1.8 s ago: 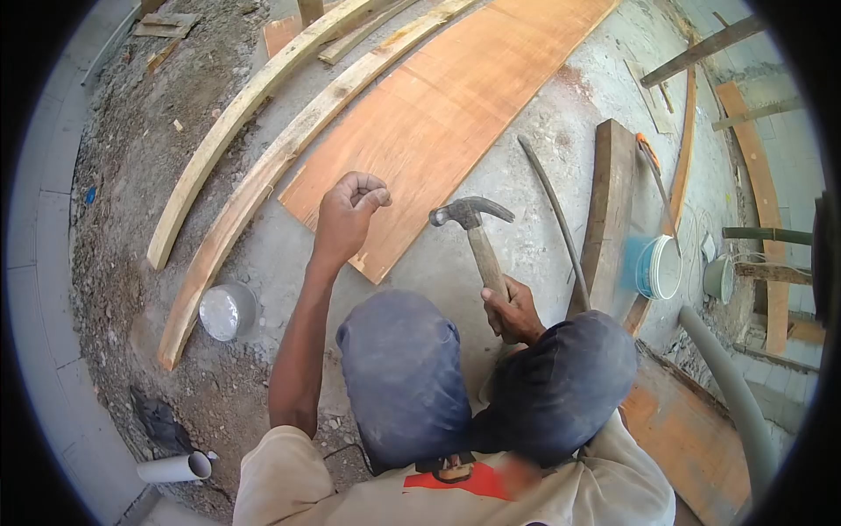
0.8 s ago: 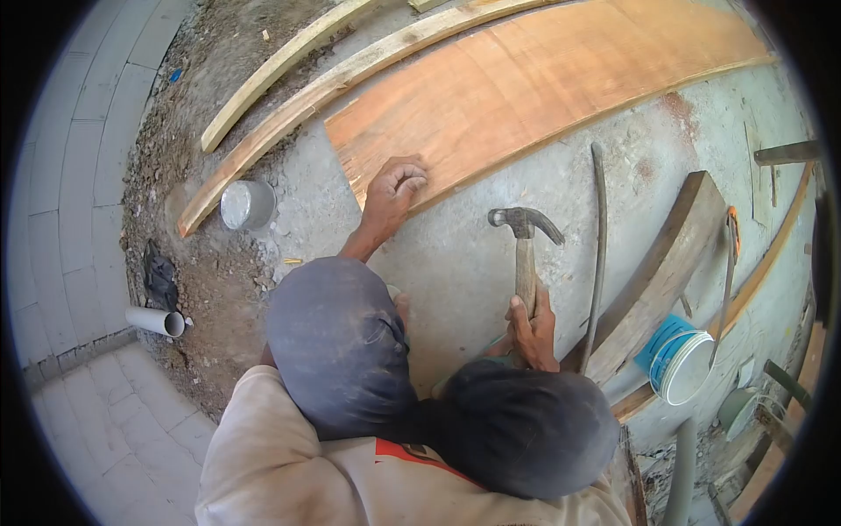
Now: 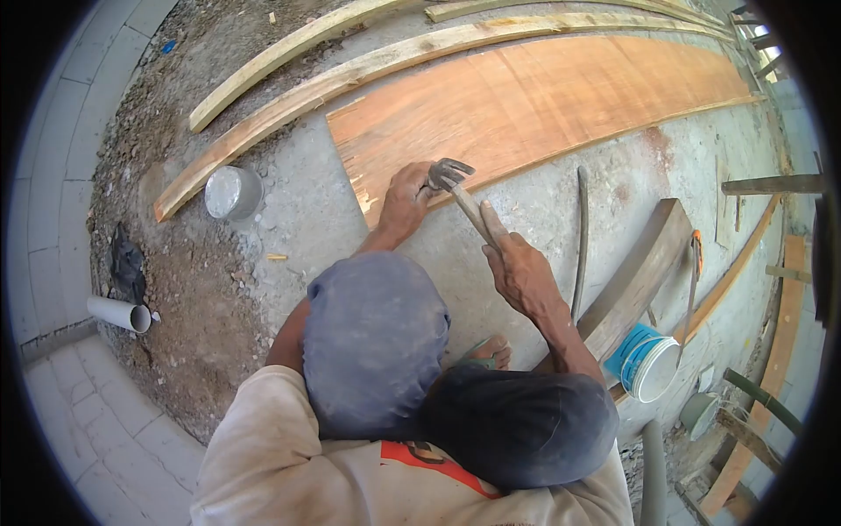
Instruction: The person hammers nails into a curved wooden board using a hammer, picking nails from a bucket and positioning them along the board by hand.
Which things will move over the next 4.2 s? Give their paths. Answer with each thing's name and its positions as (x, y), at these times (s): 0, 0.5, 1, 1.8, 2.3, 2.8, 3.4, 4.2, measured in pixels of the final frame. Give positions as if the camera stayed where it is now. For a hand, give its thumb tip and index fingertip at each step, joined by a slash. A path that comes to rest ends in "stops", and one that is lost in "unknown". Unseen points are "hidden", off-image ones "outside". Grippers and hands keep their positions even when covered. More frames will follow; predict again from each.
claw hammer with wooden handle: (468, 206) (476, 197) (485, 196) (506, 302) (506, 302) (506, 302) (499, 292) (565, 270)
left hand: (437, 187)/(438, 182) (414, 179)/(421, 149) (406, 190)/(418, 157) (417, 187)/(420, 159) (419, 189)/(421, 160) (515, 253)/(516, 246) (484, 220)/(485, 220) (478, 98)/(475, 88)
right hand: (494, 256)/(487, 208) (501, 246)/(496, 194) (497, 246)/(504, 193) (569, 307)/(566, 305) (592, 297)/(593, 300) (533, 270)/(540, 262) (496, 308)/(523, 287) (541, 308)/(549, 298)

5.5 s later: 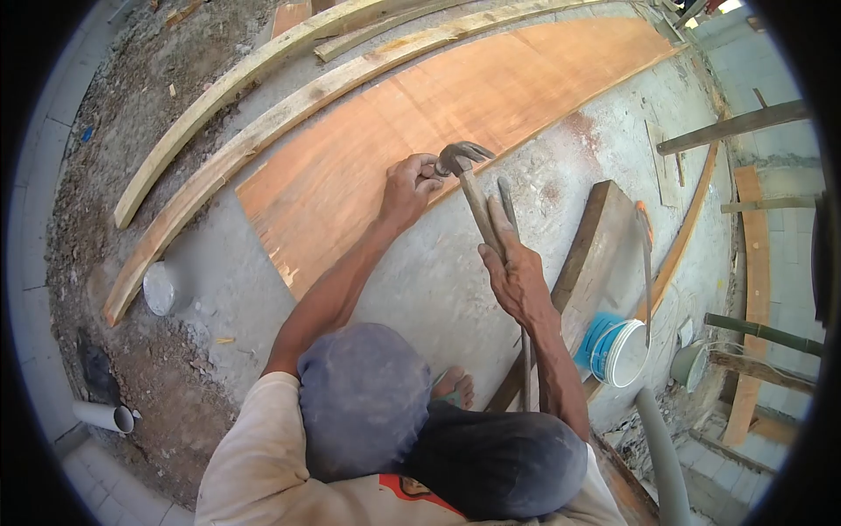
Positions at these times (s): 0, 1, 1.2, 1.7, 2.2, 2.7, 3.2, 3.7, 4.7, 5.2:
claw hammer with wooden handle: (476, 201) (494, 182) (498, 210) (436, 314) (434, 315) (434, 315) (434, 315) (427, 308) (571, 155) (610, 122)
left hand: (437, 182)/(437, 159) (406, 180)/(410, 144) (406, 179)/(411, 144) (401, 177)/(409, 147) (408, 175)/(413, 149) (411, 177)/(414, 151) (478, 281)/(478, 275) (472, 193)/(474, 180) (504, 136)/(500, 115) (491, 136)/(493, 105)
right hand: (484, 253)/(493, 203) (482, 249)/(504, 186) (484, 253)/(506, 206) (443, 341)/(451, 317) (600, 319)/(603, 315) (585, 294)/(591, 302) (493, 308)/(503, 306) (419, 329)/(443, 317) (561, 198)/(585, 161) (580, 167)/(614, 127)

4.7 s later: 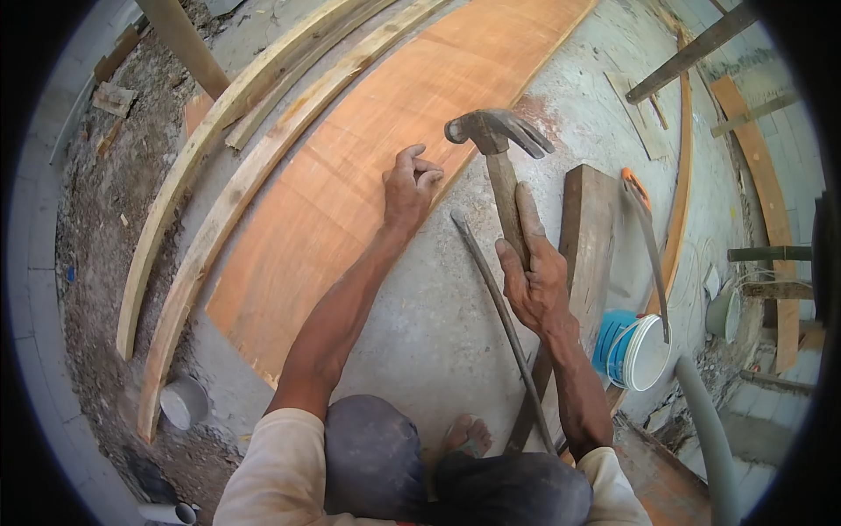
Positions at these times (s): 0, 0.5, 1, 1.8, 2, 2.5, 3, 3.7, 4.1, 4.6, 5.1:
claw hammer with wooden handle: (503, 184) (535, 129) (541, 138) (547, 135) (474, 208) (448, 324) (429, 339) stops
left hand: (433, 172)/(421, 148) (420, 176)/(409, 140) (405, 185)/(398, 144) (404, 186)/(400, 141) (402, 197)/(400, 154) (397, 181)/(393, 149) (402, 180)/(397, 152) (397, 194)/(391, 169) (396, 210)/(394, 180) (400, 344)/(408, 321) (441, 363)/(433, 322)
right hand: (504, 245)/(522, 189) (507, 214)/(540, 138) (501, 212)/(542, 141) (510, 218)/(548, 150) (492, 256)/(486, 206) (445, 357)/(457, 323) (586, 347)/(591, 341) (595, 303)/(601, 308) (587, 296)/(593, 297) (581, 334)/(586, 328) (564, 365)/(564, 369)

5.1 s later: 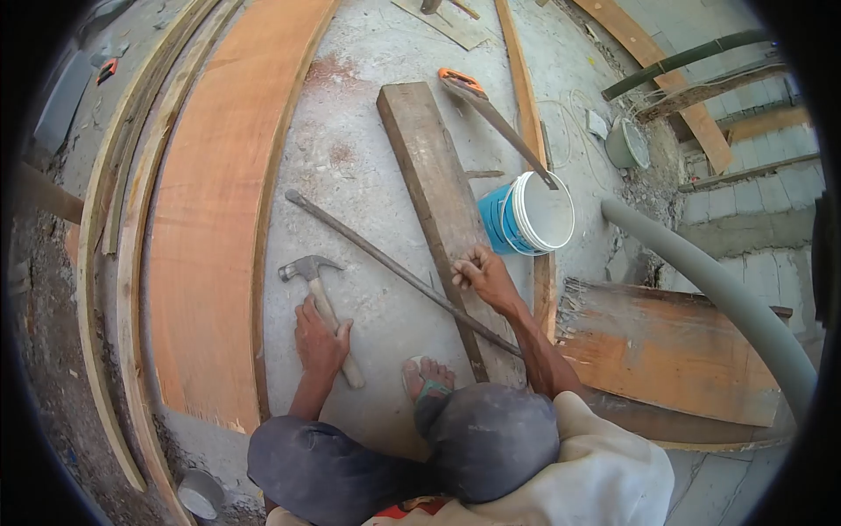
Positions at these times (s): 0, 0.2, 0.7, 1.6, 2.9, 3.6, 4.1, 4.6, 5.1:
claw hammer with wooden handle: (323, 308) (320, 308) (303, 311) (304, 312) hidden (186, 162) outside outside outside
blue and white nail bucket: (527, 214) (527, 214) (527, 214) (527, 214) (637, 315) (615, 40) outside outside outside
hand saw with orange handle: (494, 117) (494, 117) (494, 117) (499, 106) (490, 141) stops
left hand: (346, 326)/(315, 295) (336, 321)/(305, 291) (310, 337)/(297, 318) (315, 338)/(296, 318) unknown
right hand: (457, 264)/(461, 268) (454, 316)/(451, 313) (512, 246)/(520, 269) (553, 130)/(566, 139) (662, 340)/(647, 362) (656, 55)/(673, 76) outside outside outside

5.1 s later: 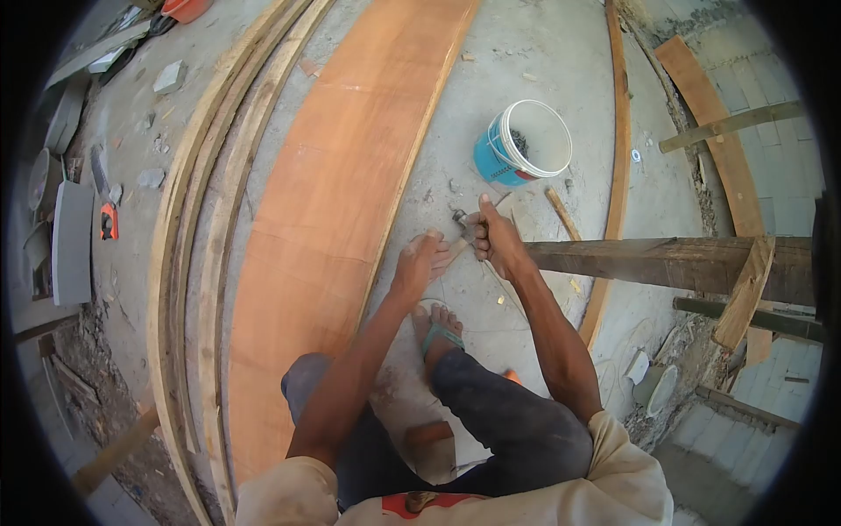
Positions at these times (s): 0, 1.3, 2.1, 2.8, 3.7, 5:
claw hammer with wooden handle: (456, 246) (453, 270) (443, 222) (428, 224) (475, 232) (465, 243)
long orange plywood board: (339, 204) (339, 204) (356, 154) (367, 150) (343, 172) (343, 172)
left hand: (448, 246)/(439, 242) (300, 207)/(266, 205) (300, 203)/(269, 201) (307, 205)/(268, 201) (399, 192)/(417, 213) (437, 260)/(436, 259)
right hand: (486, 195)/(466, 222) (454, 255)/(442, 263) (429, 216)/(429, 222) (420, 213)/(423, 219) (443, 233)/(442, 232) (444, 248)/(442, 255)

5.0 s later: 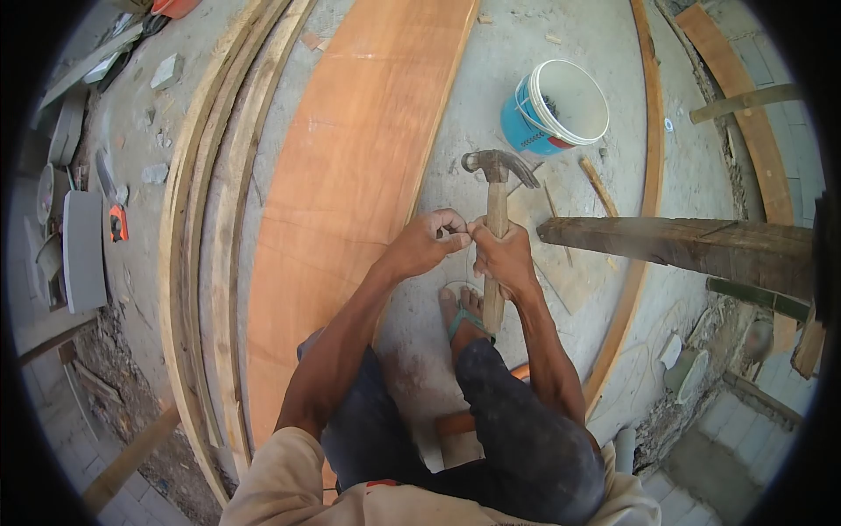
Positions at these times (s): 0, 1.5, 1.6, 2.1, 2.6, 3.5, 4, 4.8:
claw hammer with wooden handle: (497, 221) (461, 150) (470, 147) (493, 193) (453, 180) (487, 176) (471, 156) (453, 138)
left hand: (466, 240)/(464, 239) (425, 125)/(424, 122) (429, 130)/(427, 127) (428, 160)/(407, 130) (422, 156)/(405, 127) stops
right hand: (473, 226)/(471, 234) (471, 172)/(483, 170) (471, 172)/(482, 176) (495, 185)/(476, 189) (467, 168)/(451, 179) (478, 171)/(464, 187) (459, 182)/(468, 191) (460, 156)/(474, 155)

